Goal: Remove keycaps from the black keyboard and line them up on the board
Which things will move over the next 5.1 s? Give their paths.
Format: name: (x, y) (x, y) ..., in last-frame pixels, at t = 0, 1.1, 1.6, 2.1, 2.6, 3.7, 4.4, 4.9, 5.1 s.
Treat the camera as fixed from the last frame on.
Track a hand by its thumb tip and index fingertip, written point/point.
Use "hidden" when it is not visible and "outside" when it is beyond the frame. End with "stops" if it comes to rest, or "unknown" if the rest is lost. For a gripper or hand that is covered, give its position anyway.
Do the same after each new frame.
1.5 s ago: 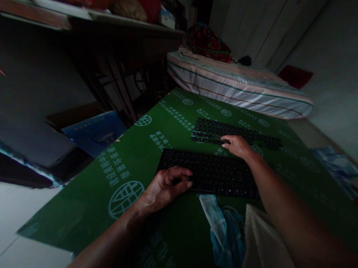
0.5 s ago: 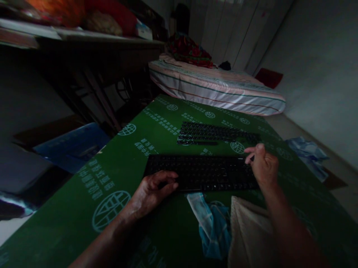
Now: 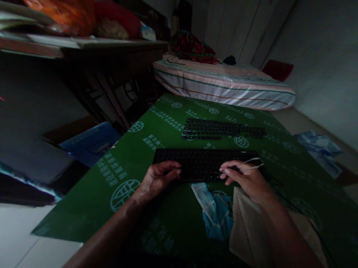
wire keycap puller: (237, 167) (230, 165) (229, 168) (225, 169) (219, 168) (219, 169) (226, 176) (236, 171) (240, 171)
left hand: (180, 172)/(181, 169) (207, 182)/(211, 177) (206, 182)/(211, 177) (207, 183)/(210, 179) (207, 183)/(210, 179) (212, 182)/(212, 177) (212, 181)/(213, 180) (210, 180)/(212, 180) (209, 177)/(211, 177)
right hand: (224, 169)/(221, 168) (217, 168)/(215, 169) (219, 167)/(221, 170) (215, 168)/(217, 170) (211, 167)/(213, 169) (210, 171)/(211, 175) (215, 173)/(214, 178) (224, 166)/(222, 172) (228, 166)/(225, 168)

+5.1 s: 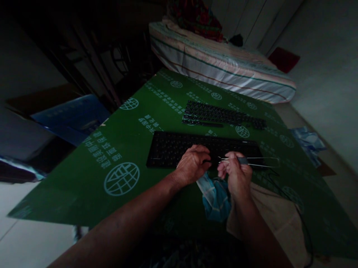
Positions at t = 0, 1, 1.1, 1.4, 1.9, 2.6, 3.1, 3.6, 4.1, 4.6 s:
wire keycap puller: (243, 161) (236, 146) (240, 134) (233, 125) (229, 124) (229, 125) (234, 123) (282, 134) (257, 152) (234, 158)
black keycap: hidden (229, 138) (232, 129) (228, 123) (225, 123) (224, 123) (229, 120) (233, 121) hidden hidden
left hand: (210, 164)/(211, 164) (209, 161)/(211, 157) (208, 162)/(211, 158) (206, 162)/(209, 160) stops
right hand: (232, 155)/(226, 156) (228, 143)/(225, 140) (231, 134)/(231, 131) (227, 128)/(227, 124) (224, 127)/(224, 124) (225, 127)/(223, 123) (229, 122)/(227, 120) (279, 126)/(262, 128) (246, 149)/(244, 151) (226, 160)/(225, 159)

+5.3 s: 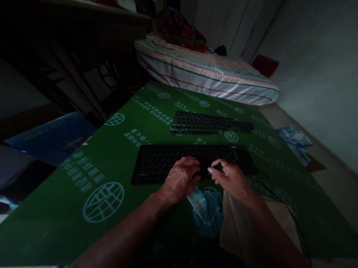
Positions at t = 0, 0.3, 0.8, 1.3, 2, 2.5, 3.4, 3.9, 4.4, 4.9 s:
wire keycap puller: (218, 166) (218, 166) (220, 168) (225, 171) (224, 179) (221, 175) (224, 132) (224, 132) (224, 131) (233, 131)
black keycap: hidden hidden hidden hidden (211, 168) (209, 167) (219, 132) stops
left hand: (199, 177)/(201, 174) (206, 181)/(207, 173) (207, 178)/(211, 173) (207, 177)/(209, 177) (207, 171)/(210, 171) (207, 169)/(211, 169) (204, 174)/(208, 172) (204, 174)/(207, 173) (204, 175)/(207, 173) (203, 173)/(209, 170)
right hand: (210, 169)/(211, 169) (211, 168)/(211, 169) (213, 167)/(211, 175) (217, 168)/(214, 173) (215, 175)/(213, 172) (214, 171)/(209, 169) (220, 135)/(219, 132) (220, 135)/(218, 132) (220, 134)/(218, 131) (225, 131)/(225, 130)

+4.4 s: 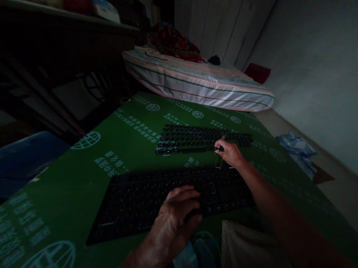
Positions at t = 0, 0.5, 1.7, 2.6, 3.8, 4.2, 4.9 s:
wire keycap puller: (221, 148) (231, 149) (229, 201) (223, 200) (227, 209) (230, 211) (243, 211)
left hand: (197, 216)/(202, 213) (196, 213)/(203, 209) (192, 206)/(200, 202) (195, 209)/(204, 208) (207, 213)/(212, 209) (208, 212)/(212, 210) (206, 210)/(210, 214)
right hand: (217, 151)/(215, 148) (222, 149)/(222, 147) (217, 198)/(216, 208) (210, 196)/(212, 208) (218, 206)/(213, 211) (220, 206)/(217, 217) (230, 202)/(223, 208)

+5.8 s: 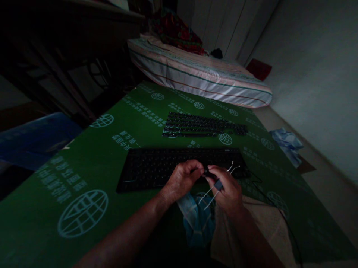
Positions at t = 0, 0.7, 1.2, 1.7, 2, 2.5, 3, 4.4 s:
wire keycap puller: (219, 185) (227, 171) (228, 136) (224, 135) (223, 135) (223, 135) (223, 135) (231, 170)
black keycap: (205, 171) (213, 163) (220, 136) (218, 135) (218, 135) (218, 135) (218, 135) hidden
right hand: (210, 178)/(207, 171) (217, 165)/(214, 162) (221, 139)/(220, 135) (219, 138)/(218, 135) (219, 138)/(218, 135) (219, 137)/(218, 134) (219, 137)/(218, 134) (220, 164)/(217, 174)

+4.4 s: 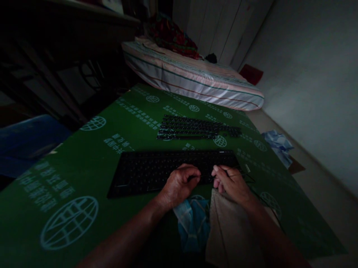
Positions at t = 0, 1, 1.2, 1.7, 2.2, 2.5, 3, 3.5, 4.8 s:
wire keycap puller: (225, 173) (220, 172) (219, 169) (220, 173) (224, 174) (235, 177) (219, 187) (220, 179) (222, 137)
black keycap: hidden hidden hidden hidden hidden hidden (207, 174) (208, 171) (217, 136)
left hand: (197, 179)/(202, 180) (198, 181)/(203, 180) (202, 182)/(208, 178) (205, 181)/(209, 177) (206, 180)/(208, 182) (206, 174)/(208, 178) (204, 173)/(209, 179) (205, 171)/(209, 174) (202, 176)/(206, 179)
right hand: (215, 167)/(212, 177) (211, 173)/(210, 178) (212, 170)/(210, 179) (214, 171)/(210, 180) (216, 171)/(214, 180) (227, 171)/(221, 168) (213, 181)/(206, 180) (213, 174)/(208, 174) (217, 139)/(217, 138)

